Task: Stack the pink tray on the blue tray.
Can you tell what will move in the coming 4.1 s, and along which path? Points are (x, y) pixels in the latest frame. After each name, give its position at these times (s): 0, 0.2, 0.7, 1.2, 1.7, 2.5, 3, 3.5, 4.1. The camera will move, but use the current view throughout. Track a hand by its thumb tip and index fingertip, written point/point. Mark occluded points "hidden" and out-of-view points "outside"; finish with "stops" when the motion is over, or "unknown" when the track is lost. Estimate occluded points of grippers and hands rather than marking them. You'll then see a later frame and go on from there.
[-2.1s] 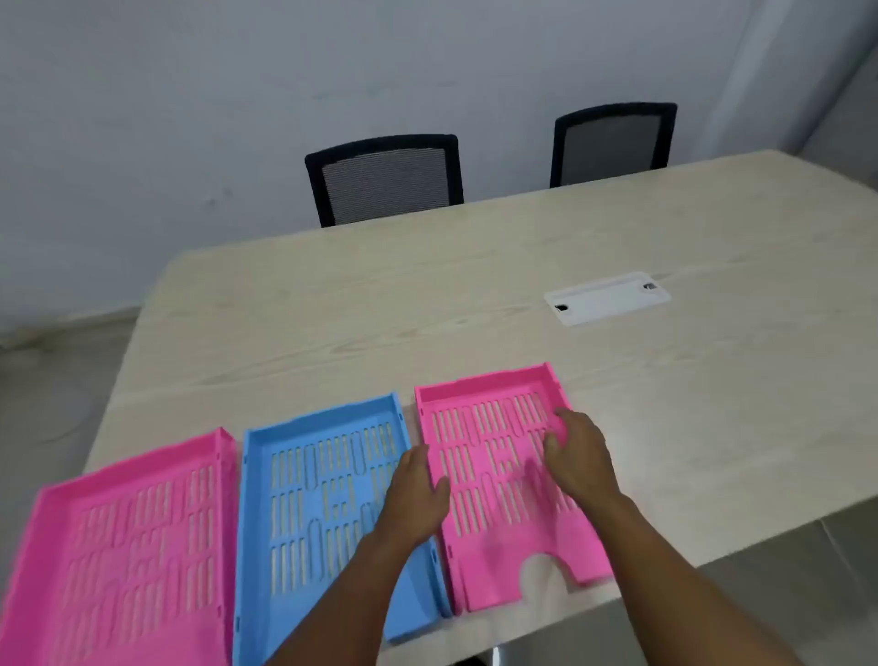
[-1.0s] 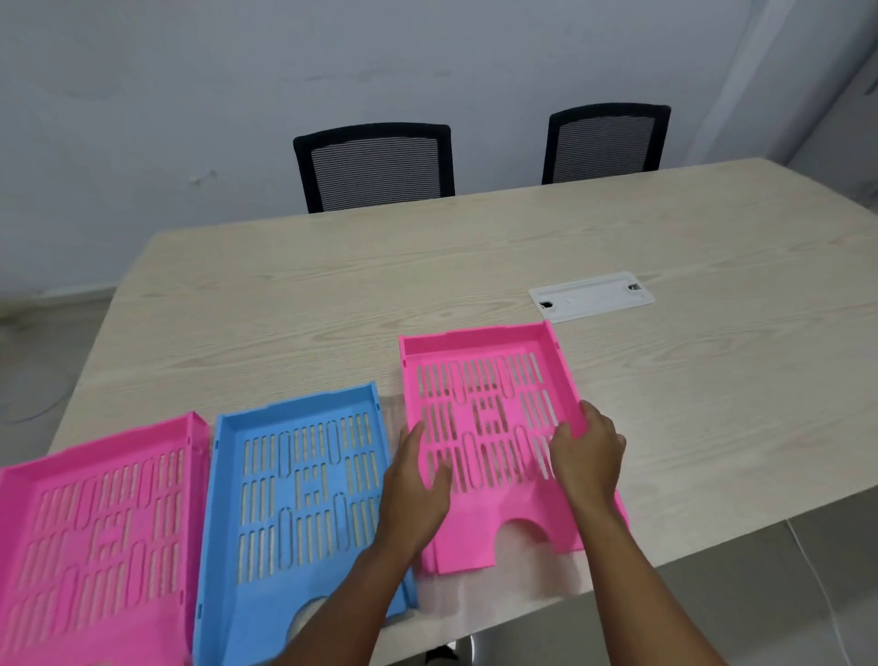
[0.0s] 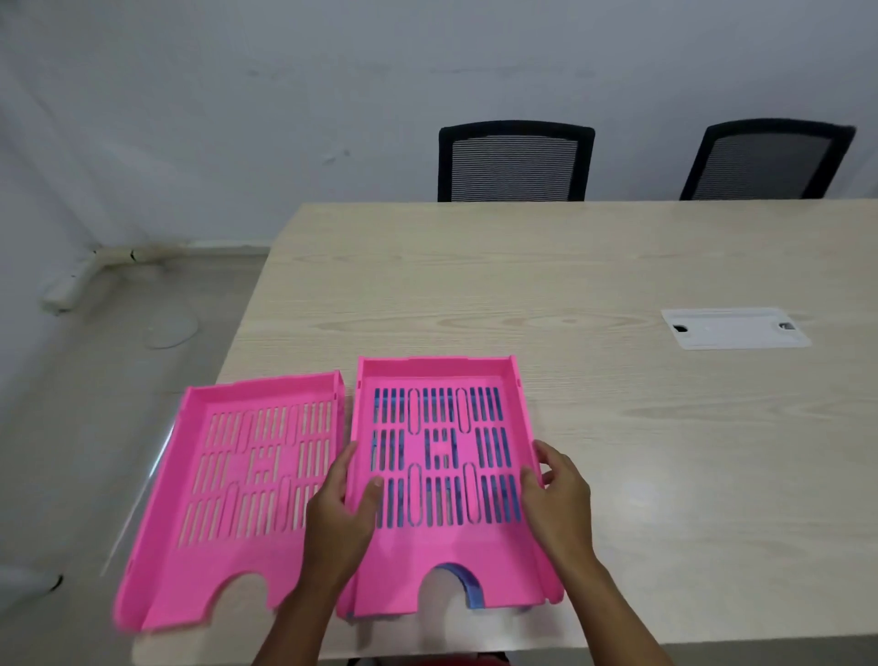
pink plastic tray: (442, 467) (435, 466) (437, 463) (438, 464) (441, 467) (438, 464) (446, 448) stops
left hand: (382, 483)/(358, 438) (375, 482)/(352, 440) (378, 481)/(354, 439) (381, 488)/(355, 442) (382, 488)/(356, 443) (382, 485)/(355, 439) (392, 468)/(365, 422) stops
right hand: (530, 467)/(529, 440) (521, 466)/(524, 439) (523, 463)/(526, 435) (521, 474)/(531, 436) (527, 477)/(534, 439) (526, 474)/(534, 436) (528, 454)/(537, 416) (550, 460)/(547, 419) (547, 460)/(545, 419)

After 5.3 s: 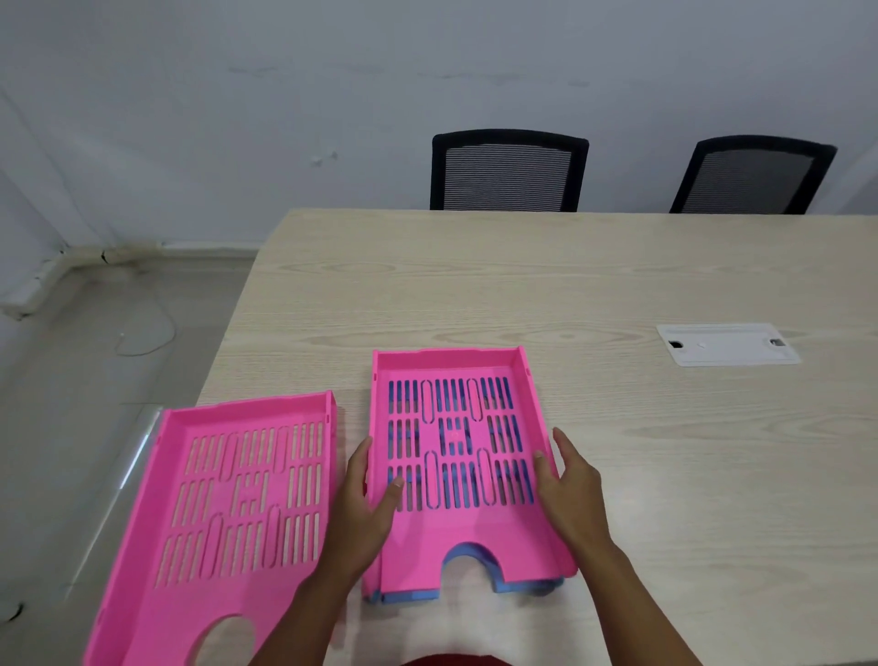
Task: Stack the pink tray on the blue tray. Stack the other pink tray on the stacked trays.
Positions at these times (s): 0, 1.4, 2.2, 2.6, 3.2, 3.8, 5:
pink plastic tray: (243, 512) (221, 522) (294, 424) (439, 428) (459, 433) (459, 436) (447, 445)
left hand: (401, 478)/(371, 433) (128, 584)/(124, 562) (196, 518)/(169, 487) (370, 492)/(342, 463) (393, 497)/(370, 471) (390, 493)/(369, 464) (369, 460)/(383, 454)
right hand: (540, 455)/(554, 429) (274, 545)/(320, 486) (412, 452)/(418, 395) (550, 453)/(549, 409) (564, 459)/(560, 420) (562, 467)/(561, 425) (540, 431)/(509, 443)

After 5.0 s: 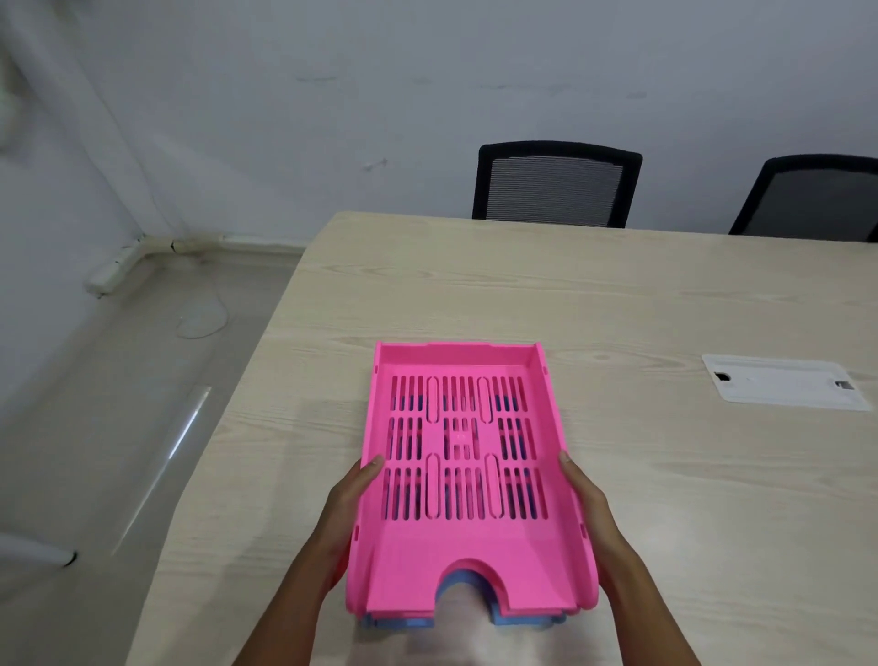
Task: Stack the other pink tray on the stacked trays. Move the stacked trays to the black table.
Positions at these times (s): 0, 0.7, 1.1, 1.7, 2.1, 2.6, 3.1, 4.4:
pink plastic tray: (462, 474) (236, 548) outside outside outside outside outside outside
blue plastic tray: (461, 493) (261, 557) outside outside outside outside outside outside
pink plastic tray: (462, 457) (251, 518) outside outside outside outside outside outside
left hand: (383, 464)/(399, 459) (94, 642)/(133, 609) outside outside outside outside outside outside
right hand: (558, 455)/(526, 463) (315, 470)/(296, 499) outside/(15, 629) outside outside outside outside outside

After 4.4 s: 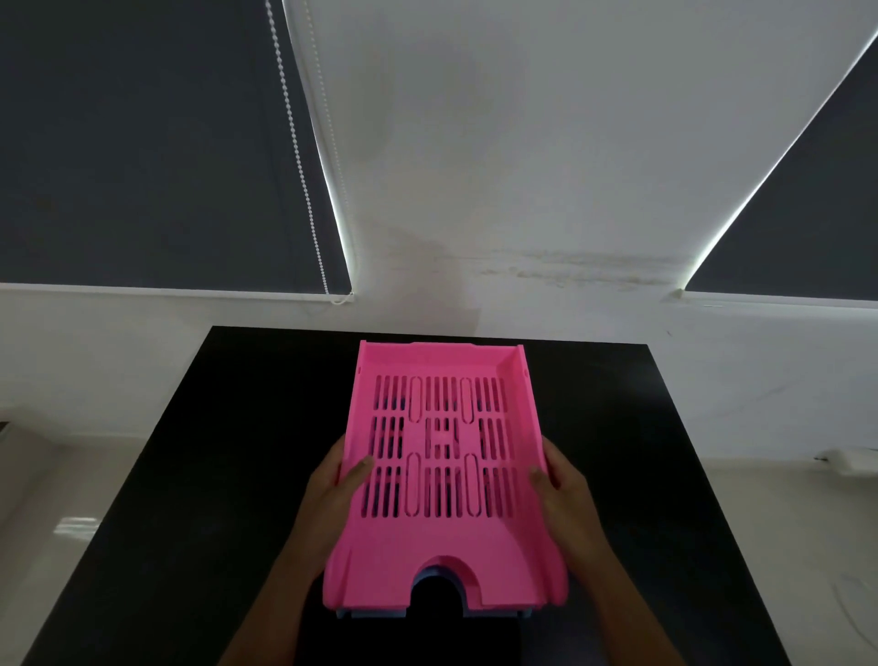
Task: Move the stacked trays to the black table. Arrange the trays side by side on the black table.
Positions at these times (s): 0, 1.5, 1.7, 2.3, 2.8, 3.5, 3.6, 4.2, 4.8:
pink plastic tray: (442, 474) (442, 474) (442, 474) (442, 474) (442, 474) (405, 450) (377, 446) (256, 479) (269, 495)
pink plastic tray: (442, 457) (609, 488) (606, 491) (616, 489) stops
left hand: (375, 463)/(375, 430) (597, 475)/(552, 455) (593, 480)/(549, 459) (581, 462)/(564, 431) (424, 453)/(423, 424) (313, 457)/(332, 443) (280, 453)/(301, 440) (131, 497)/(158, 478) (142, 514)/(167, 503)
right hand: (522, 461)/(513, 437) (718, 482)/(703, 466) (715, 487)/(699, 467) (727, 467)/(709, 457) (569, 462)/(564, 446) (485, 453)/(476, 430) (450, 444)/(440, 424) (304, 469)/(290, 453) (306, 489)/(292, 467)

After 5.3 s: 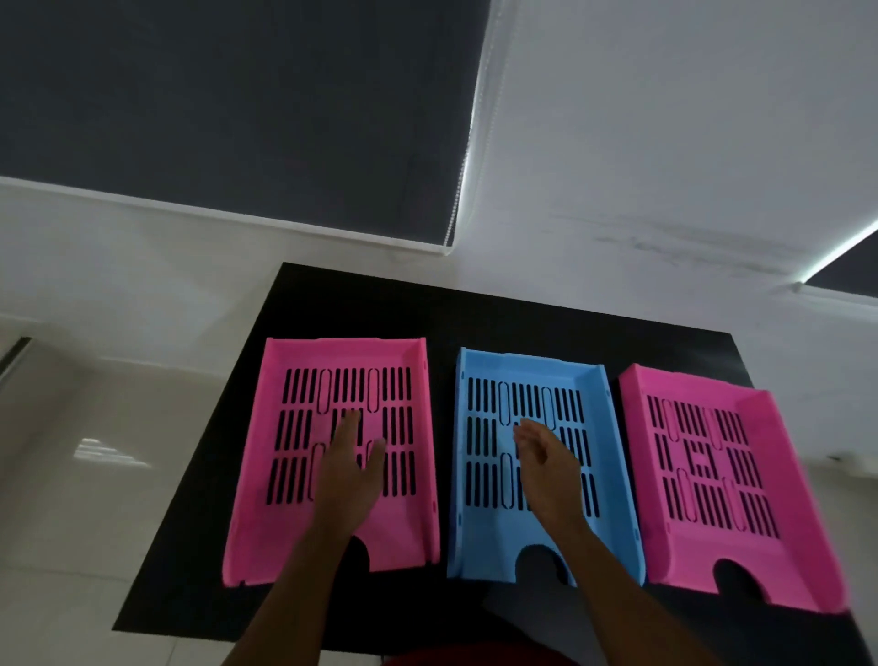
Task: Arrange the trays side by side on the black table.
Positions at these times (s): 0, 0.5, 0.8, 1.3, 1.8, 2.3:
pink plastic tray: (344, 446) (344, 446) (359, 440) (363, 441) (370, 421) (374, 401)
blue plastic tray: (532, 457) (532, 457) (538, 459) (543, 456) (544, 435) (544, 416)
pink plastic tray: (708, 475) (708, 475) (708, 475) (688, 469) (687, 452) (682, 436)
left hand: (383, 440)/(356, 406) (477, 479)/(448, 421) (479, 476)/(461, 423) (487, 475)/(466, 424) (487, 447)/(465, 403) (490, 431)/(472, 383)
right hand: (521, 440)/(519, 424) (615, 478)/(649, 473) (623, 492)/(645, 467) (632, 489)/(629, 479) (631, 469)/(630, 461) (628, 449)/(626, 448)

